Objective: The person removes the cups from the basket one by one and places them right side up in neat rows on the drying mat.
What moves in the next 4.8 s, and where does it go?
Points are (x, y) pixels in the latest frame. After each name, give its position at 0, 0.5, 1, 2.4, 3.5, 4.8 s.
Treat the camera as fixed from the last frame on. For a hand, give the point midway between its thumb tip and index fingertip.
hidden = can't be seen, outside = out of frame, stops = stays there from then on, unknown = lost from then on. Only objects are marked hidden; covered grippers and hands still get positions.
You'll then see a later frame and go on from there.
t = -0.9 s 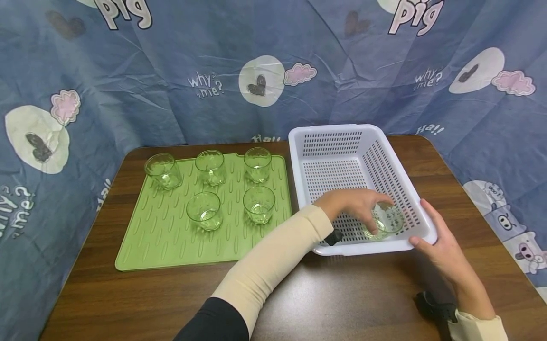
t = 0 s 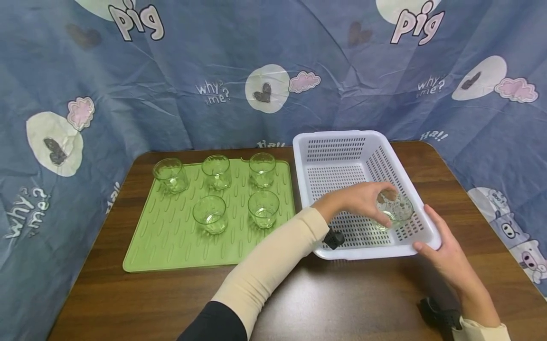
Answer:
clear green-tinted glass cup: (392, 211) (387, 205) (369, 193) (202, 192) (155, 216) (156, 217)
left hand: (386, 208) (382, 202) (365, 191) (199, 186) (148, 209) (148, 209)

